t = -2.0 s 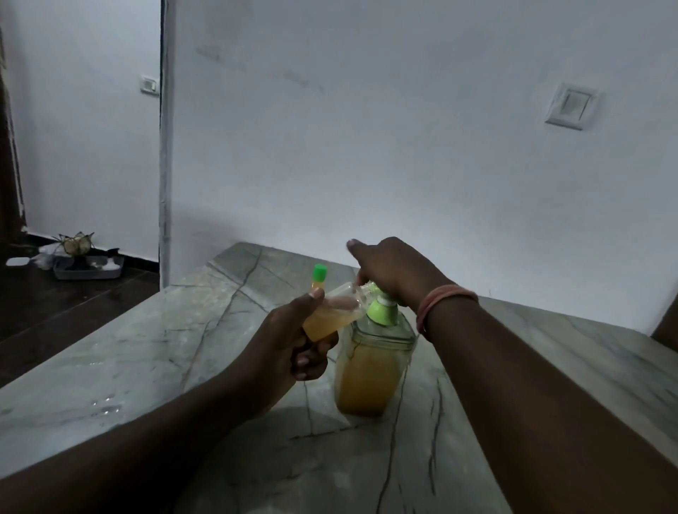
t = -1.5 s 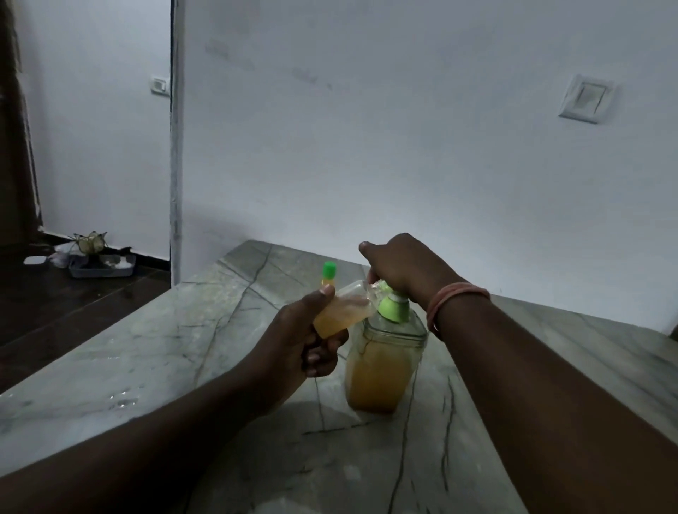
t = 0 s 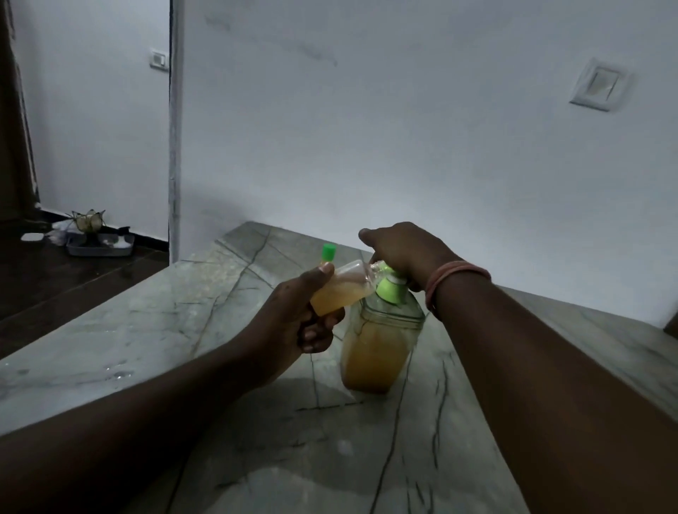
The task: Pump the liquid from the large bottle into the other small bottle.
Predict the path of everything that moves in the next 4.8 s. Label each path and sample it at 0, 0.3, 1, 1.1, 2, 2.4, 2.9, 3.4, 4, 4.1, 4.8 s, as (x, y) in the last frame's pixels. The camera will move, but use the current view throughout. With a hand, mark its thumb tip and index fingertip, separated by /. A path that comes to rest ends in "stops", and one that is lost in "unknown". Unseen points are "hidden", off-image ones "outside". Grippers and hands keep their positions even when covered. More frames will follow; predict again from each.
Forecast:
right hand: (367, 234)/(373, 259) (363, 218)/(372, 249) (359, 231)/(372, 258) (356, 233)/(372, 255) (357, 214)/(369, 259) (359, 219)/(366, 262) (360, 223)/(360, 266) (369, 226)/(365, 257) (368, 231)/(370, 258) (360, 221)/(369, 251) (362, 228)/(367, 262)

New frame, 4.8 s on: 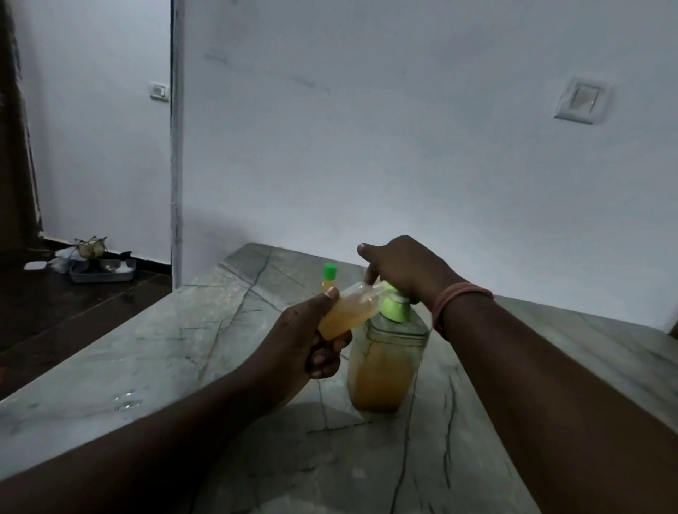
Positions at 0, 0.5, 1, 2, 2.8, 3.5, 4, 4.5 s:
right hand: (362, 247)/(367, 280) (362, 248)/(367, 280) (363, 250)/(367, 276) (362, 243)/(365, 280) (360, 253)/(368, 277) (353, 246)/(371, 268) (351, 242)/(370, 269) (349, 238)/(369, 268)

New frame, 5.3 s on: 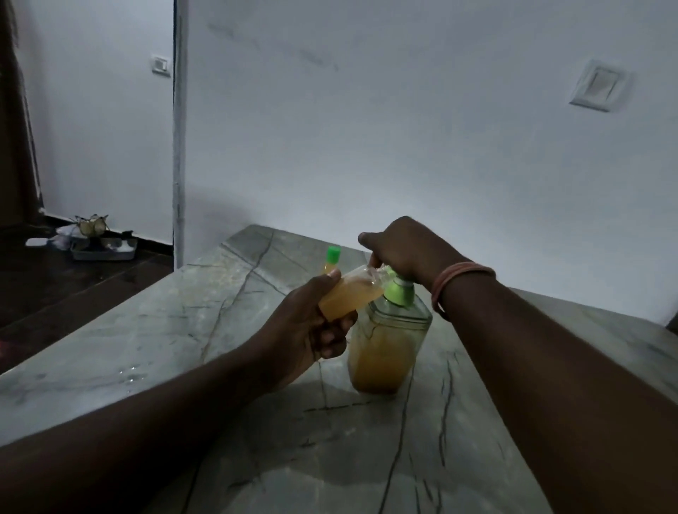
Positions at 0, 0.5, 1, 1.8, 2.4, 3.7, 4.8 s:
right hand: (364, 238)/(368, 265) (367, 243)/(369, 265) (363, 239)/(370, 264) (365, 234)/(369, 263) (362, 245)/(374, 267) (360, 222)/(374, 252) (367, 224)/(371, 262)

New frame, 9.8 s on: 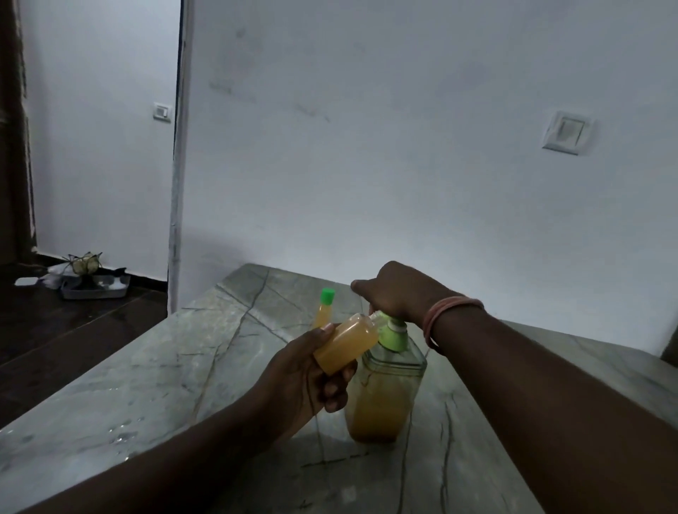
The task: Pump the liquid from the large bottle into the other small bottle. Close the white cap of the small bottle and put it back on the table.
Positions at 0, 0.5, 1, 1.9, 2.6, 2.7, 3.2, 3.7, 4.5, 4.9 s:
small clear bottle: (345, 343) (346, 342) (346, 343) (256, 303) (266, 301) (271, 300) (278, 303) (296, 311) (287, 305) (298, 317)
white bottle cap: hidden hidden hidden hidden (301, 248) (289, 249) (285, 260) (307, 281) stops
left hand: (333, 331)/(356, 343) (332, 331)/(351, 332) (335, 337)/(358, 334) (247, 304)/(261, 294) (257, 299)/(274, 295) (261, 299)/(280, 294) (268, 298)/(299, 297) (290, 305)/(318, 312) (281, 301)/(299, 293) (295, 307)/(317, 305)
right hand: (354, 278)/(370, 301) (356, 278)/(368, 301) (371, 256)/(368, 300) (285, 319)/(288, 310) (301, 247)/(294, 233) (286, 244)/(283, 239) (291, 260)/(278, 252) (282, 266)/(318, 281) (282, 262)/(311, 274) (313, 285)/(312, 287)

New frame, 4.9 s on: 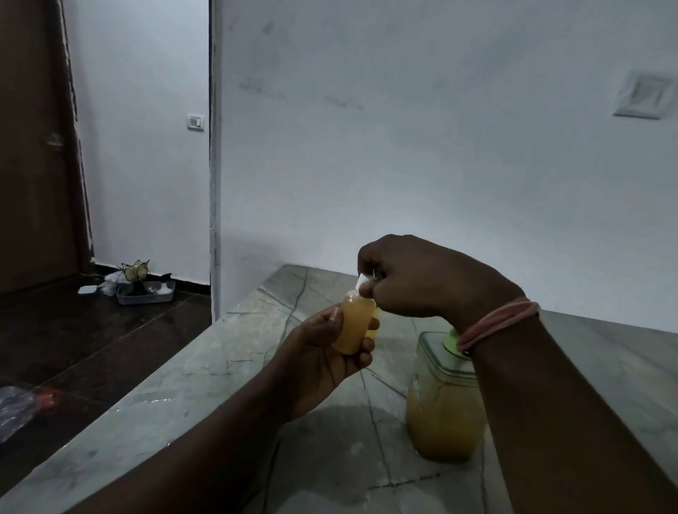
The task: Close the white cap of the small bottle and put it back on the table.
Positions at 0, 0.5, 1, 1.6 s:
small clear bottle: (354, 322) (415, 303) (405, 329) (430, 345)
white bottle cap: (364, 284) (420, 273) (411, 302) (438, 317)
large bottle with green pump: (448, 397) (448, 397) (448, 397) (466, 408)
left hand: (348, 310)/(370, 308) (341, 302)/(356, 293) (344, 309)/(364, 301) (454, 417)/(428, 339)
right hand: (366, 286)/(365, 288) (418, 279)/(424, 279) (415, 311)/(413, 299) (501, 404)/(466, 340)

